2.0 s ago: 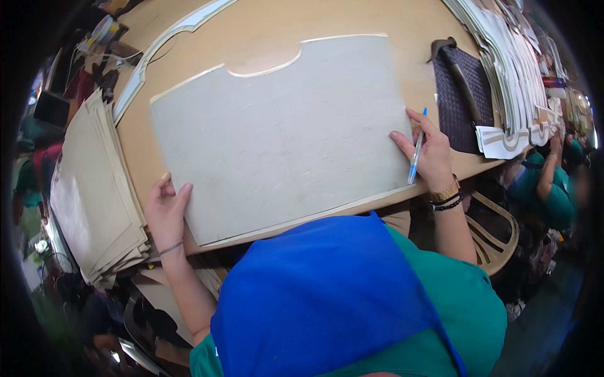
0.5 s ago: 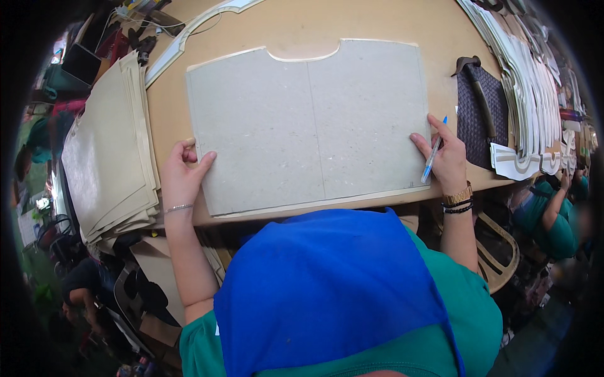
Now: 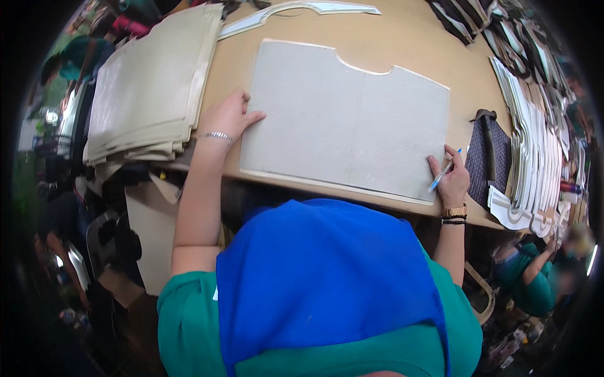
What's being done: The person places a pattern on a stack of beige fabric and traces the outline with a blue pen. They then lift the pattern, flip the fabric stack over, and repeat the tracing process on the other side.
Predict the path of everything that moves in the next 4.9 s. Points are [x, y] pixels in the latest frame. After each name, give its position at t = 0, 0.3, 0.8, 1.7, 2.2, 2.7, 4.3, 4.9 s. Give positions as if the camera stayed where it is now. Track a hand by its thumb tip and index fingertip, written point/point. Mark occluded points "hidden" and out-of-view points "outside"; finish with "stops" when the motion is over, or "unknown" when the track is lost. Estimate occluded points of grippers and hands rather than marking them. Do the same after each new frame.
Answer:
blue ballpoint pen: [444, 171] [449, 168] [450, 169] [372, 49] [370, 56] [399, 53] [447, 117] [449, 114]
left hand: [261, 117]/[243, 103] [266, 112]/[248, 96] [250, 123]/[235, 107] [331, 102]/[326, 68] [334, 103]/[328, 70] [335, 104]/[327, 69] [293, 83]/[270, 51] unknown
right hand: [430, 158]/[446, 148] [436, 153]/[449, 145] [446, 149]/[451, 143] [345, 46]/[347, 46] [343, 54]/[347, 53] [378, 42]/[377, 39] [435, 103]/[449, 99] [433, 102]/[450, 98]

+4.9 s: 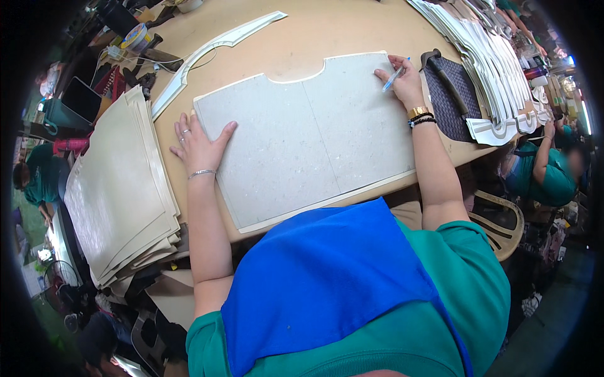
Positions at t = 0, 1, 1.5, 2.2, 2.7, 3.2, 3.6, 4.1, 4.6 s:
grey cardboard pattern: [310, 138] [316, 136] [314, 136] [315, 124] stops
blue ballpoint pen: [395, 74] [396, 74] [396, 74] [309, 162] [289, 202] [310, 187] [380, 177] [371, 184] [441, 162]
right hand: [376, 72]/[389, 59] [376, 70]/[388, 59] [377, 69]/[389, 60] [288, 175]/[276, 170] [270, 213]/[269, 211] [290, 199]/[291, 198] [356, 181]/[355, 181] [349, 188]/[349, 186] [416, 161]/[418, 160]

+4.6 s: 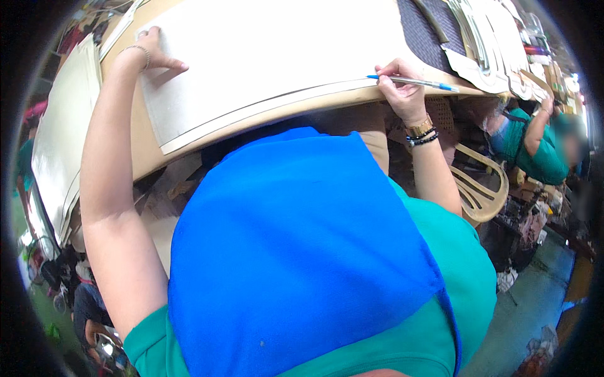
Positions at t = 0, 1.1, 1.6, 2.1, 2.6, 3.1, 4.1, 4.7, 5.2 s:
grey cardboard pattern: [278, 49] [278, 49] [278, 49] [270, 35] outside outside outside outside outside
blue ballpoint pen: [410, 81] [410, 82] [404, 48] [430, 37] [514, 67] [511, 59] [505, 54] [511, 76] [485, 60]
beige fabric sheet: [283, 100] [283, 100] [283, 100] [283, 100] [254, 50] [129, 243] [111, 217] stops
beige fabric sheet: [64, 132] [64, 132] [64, 132] [64, 132] [64, 132] [64, 132] [63, 143] [195, 71] [274, 109]
left hand: [180, 72]/[156, 28] [180, 72]/[155, 29] [191, 71]/[153, 47] [185, 53]/[142, 51] [173, 53]/[163, 45] [131, 316]/[131, 320] [90, 141]/[68, 142] [199, 115]/[169, 79] [195, 62]/[193, 47]
right hand: [378, 77]/[379, 76] [379, 76]/[380, 77] [374, 33]/[382, 19] [391, 15]/[388, 8] [520, 33]/[519, 31] [496, 7]/[496, 10] [500, 11]/[501, 13] [513, 38]/[507, 34] [461, 24]/[454, 16]

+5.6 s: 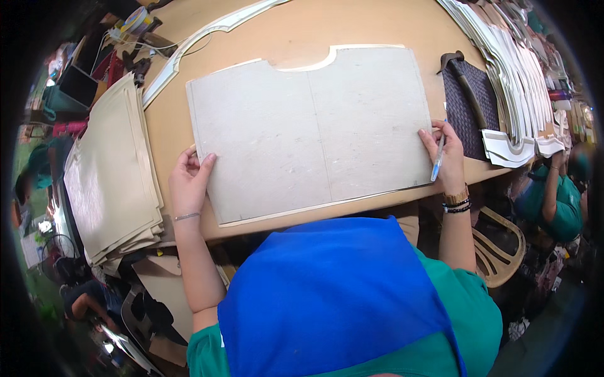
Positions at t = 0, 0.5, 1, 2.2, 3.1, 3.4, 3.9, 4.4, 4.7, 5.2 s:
blue ballpoint pen: [438, 157] [431, 149] [431, 147] [432, 147] [430, 145] [441, 95] [312, 31] [293, 43] [292, 43] [375, 39]
left hand: [210, 153]/[202, 146] [212, 162]/[193, 151] [210, 164]/[193, 152] [215, 163]/[196, 152] [212, 166]/[193, 144] [212, 150]/[227, 97] [252, 151]/[247, 82] [254, 153]/[250, 80] stops
right hand: [422, 132]/[429, 123] [411, 136]/[425, 116] [409, 136]/[423, 117] [412, 137]/[425, 115] [411, 134]/[425, 114] [421, 72]/[409, 65] [282, 38]/[284, 37] [268, 55]/[272, 54] [268, 54]/[271, 53] [344, 39]/[345, 40]

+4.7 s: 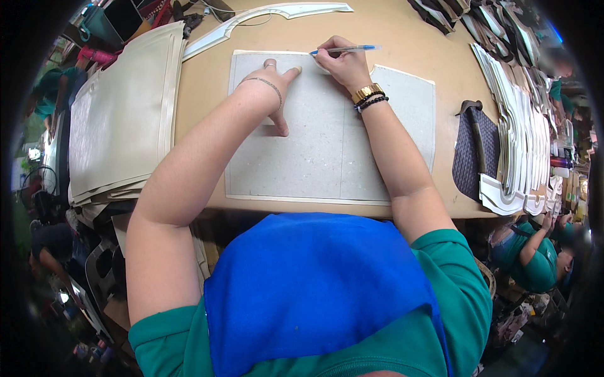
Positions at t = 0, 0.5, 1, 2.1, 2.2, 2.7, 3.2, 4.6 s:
blue ballpoint pen: [343, 50] [413, 70] [408, 69] [439, 122] [439, 122] [439, 123] [468, 139] [291, 184]
left hand: [280, 137]/[293, 69] [277, 137]/[295, 69] [276, 138]/[292, 69] [257, 108]/[239, 79] [257, 109]/[239, 80] [260, 108]/[240, 79] [263, 123]/[247, 72] [271, 123]/[259, 85]
right hand: [318, 52]/[321, 52] [387, 62]/[387, 63] [384, 64]/[387, 66] [421, 109]/[436, 102] [420, 108]/[435, 102] [421, 109]/[434, 103] [456, 106]/[453, 98] [269, 188]/[272, 186]

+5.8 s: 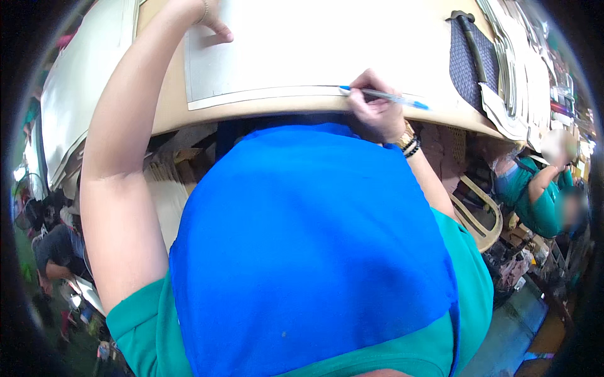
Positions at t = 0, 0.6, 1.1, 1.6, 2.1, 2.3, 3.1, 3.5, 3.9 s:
grey cardboard pattern: [316, 40] [316, 40] [316, 40] [316, 40] [316, 40] [316, 25] hidden outside outside
blue ballpoint pen: [383, 96] [446, 116] [447, 115] [457, 106] [430, 63] [454, 58] [544, 127] [537, 110] [536, 113]
beige fabric sheet: [307, 91] [307, 91] [307, 91] [307, 91] [307, 91] [307, 91] [242, 27] [148, 225] [154, 224]
left hand: [223, 40]/outside [212, 40]/outside [213, 41]/outside [211, 41]/outside [243, 35]/[216, 1] [249, 29]/outside [144, 59]/[139, 49] [140, 274]/[137, 285] [166, 224]/[159, 245]
right hand: [354, 91]/[355, 90] [419, 100]/[421, 100] [418, 99]/[420, 100] [436, 83]/[434, 75] [415, 48]/[430, 35] [435, 40]/[446, 31] [553, 92]/[553, 94] [543, 63]/[547, 65] [539, 68]/[540, 70]

